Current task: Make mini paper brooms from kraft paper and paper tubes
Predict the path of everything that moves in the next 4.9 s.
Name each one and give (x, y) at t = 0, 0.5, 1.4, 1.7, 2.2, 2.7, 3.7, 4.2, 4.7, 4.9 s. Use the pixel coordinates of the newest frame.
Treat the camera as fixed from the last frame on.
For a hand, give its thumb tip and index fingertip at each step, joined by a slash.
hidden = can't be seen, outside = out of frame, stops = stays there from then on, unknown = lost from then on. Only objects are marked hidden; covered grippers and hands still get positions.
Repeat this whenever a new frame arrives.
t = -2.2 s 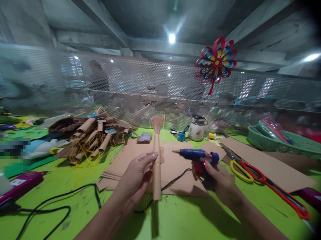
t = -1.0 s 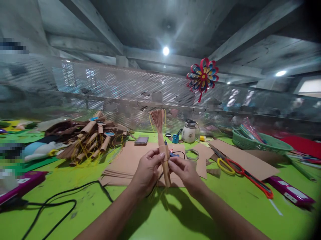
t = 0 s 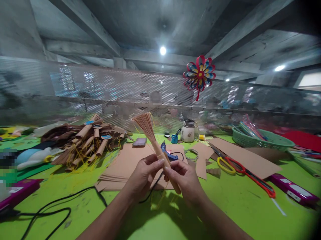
mini kraft paper broom: (160, 153) (160, 154) (160, 154) (161, 155) (160, 155) (161, 157) (163, 158) (163, 157) (164, 155) (164, 154)
left hand: (165, 162)/(168, 161) (166, 161)/(167, 160) (169, 162)/(166, 157) (169, 163)/(166, 158) (168, 164)/(166, 160) (168, 163)/(167, 162) (169, 165)/(169, 162) (170, 166)/(170, 164) (169, 164)/(170, 161) (169, 164)/(171, 160)

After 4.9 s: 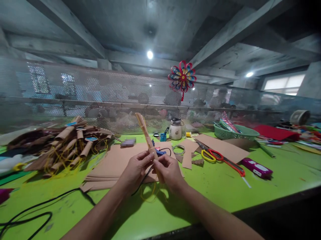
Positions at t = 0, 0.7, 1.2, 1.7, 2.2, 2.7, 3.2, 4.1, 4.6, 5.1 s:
left hand: (155, 155)/(158, 153) (156, 155)/(156, 152) (152, 155)/(153, 153) (150, 156)/(155, 153) (148, 152)/(152, 152) (147, 153)/(150, 149) (150, 152)/(152, 150) (149, 150)/(153, 148) (150, 151)/(153, 152) (151, 151)/(153, 152)
right hand: (153, 160)/(156, 164) (152, 162)/(155, 164) (164, 154)/(159, 162) (152, 165)/(154, 172) (151, 165)/(150, 171) (154, 161)/(154, 165) (155, 160)/(151, 167) (151, 167)/(145, 177) (148, 166)/(148, 175) (148, 166)/(148, 174)

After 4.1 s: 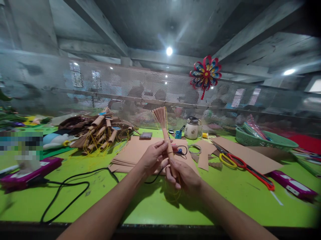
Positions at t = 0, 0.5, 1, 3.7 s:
mini kraft paper broom: (169, 145) (168, 144) (168, 143) (128, 154)
left hand: (170, 143)/(173, 142) (171, 144)/(172, 146) (171, 144)/(172, 146) (134, 149)/(129, 149)
right hand: (171, 159)/(164, 167) (168, 158)/(166, 166) (168, 158)/(166, 166) (230, 161)/(230, 158)

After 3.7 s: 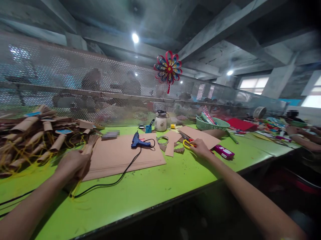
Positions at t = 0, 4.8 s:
mini kraft paper broom: (84, 162) (89, 155)
yellow-handled scissors: (187, 142) (176, 147)
left hand: (92, 155)/(86, 157) (111, 154)/(111, 151)
right hand: (190, 147)/(190, 144) (202, 122)/(200, 124)

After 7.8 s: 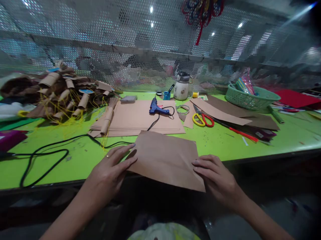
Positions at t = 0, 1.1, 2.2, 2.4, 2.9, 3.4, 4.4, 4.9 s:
small brown kraft paper sheet: (167, 160) (163, 164) (161, 155) (159, 155) (159, 150) (158, 146) stops
left hand: (124, 165)/(140, 158) (123, 170)/(136, 172) (128, 158)/(140, 139) (142, 201)/(159, 174) (147, 180)/(156, 175) (143, 157)/(134, 137) (141, 155)/(135, 138) (141, 155)/(135, 138)
right hand: (204, 175)/(192, 170) (204, 173)/(195, 170) (179, 187)/(170, 185) (169, 188)/(161, 186) (192, 165)/(182, 165) (180, 147)/(184, 153) (175, 143)/(180, 150) (177, 142)/(177, 135)

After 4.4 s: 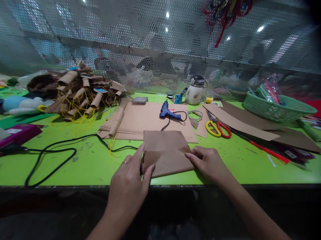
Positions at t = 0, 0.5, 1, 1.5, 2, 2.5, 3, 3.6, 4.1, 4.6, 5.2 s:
small brown kraft paper sheet: (167, 153) (167, 153) (168, 154) (167, 154) (166, 153) (169, 155) (170, 158) (170, 167) (172, 162) (193, 173) (185, 159)
left hand: (150, 164)/(145, 145) (149, 164)/(145, 144) (148, 164)/(144, 145) (148, 164)/(144, 146) (147, 163)/(144, 145) (145, 166)/(143, 148) (142, 167)/(140, 149) (144, 191)/(154, 176) (194, 206)/(199, 202) (167, 187)/(176, 186) (158, 161)/(154, 166)
right hand: (188, 154)/(192, 162) (190, 153)/(189, 144) (197, 147)/(191, 145) (192, 156)/(189, 147) (190, 155)/(187, 147) (193, 154)/(190, 145) (195, 157)/(193, 141) (198, 177)/(199, 176) (213, 189)/(198, 184) (233, 191)/(219, 188) (217, 165)/(222, 175)

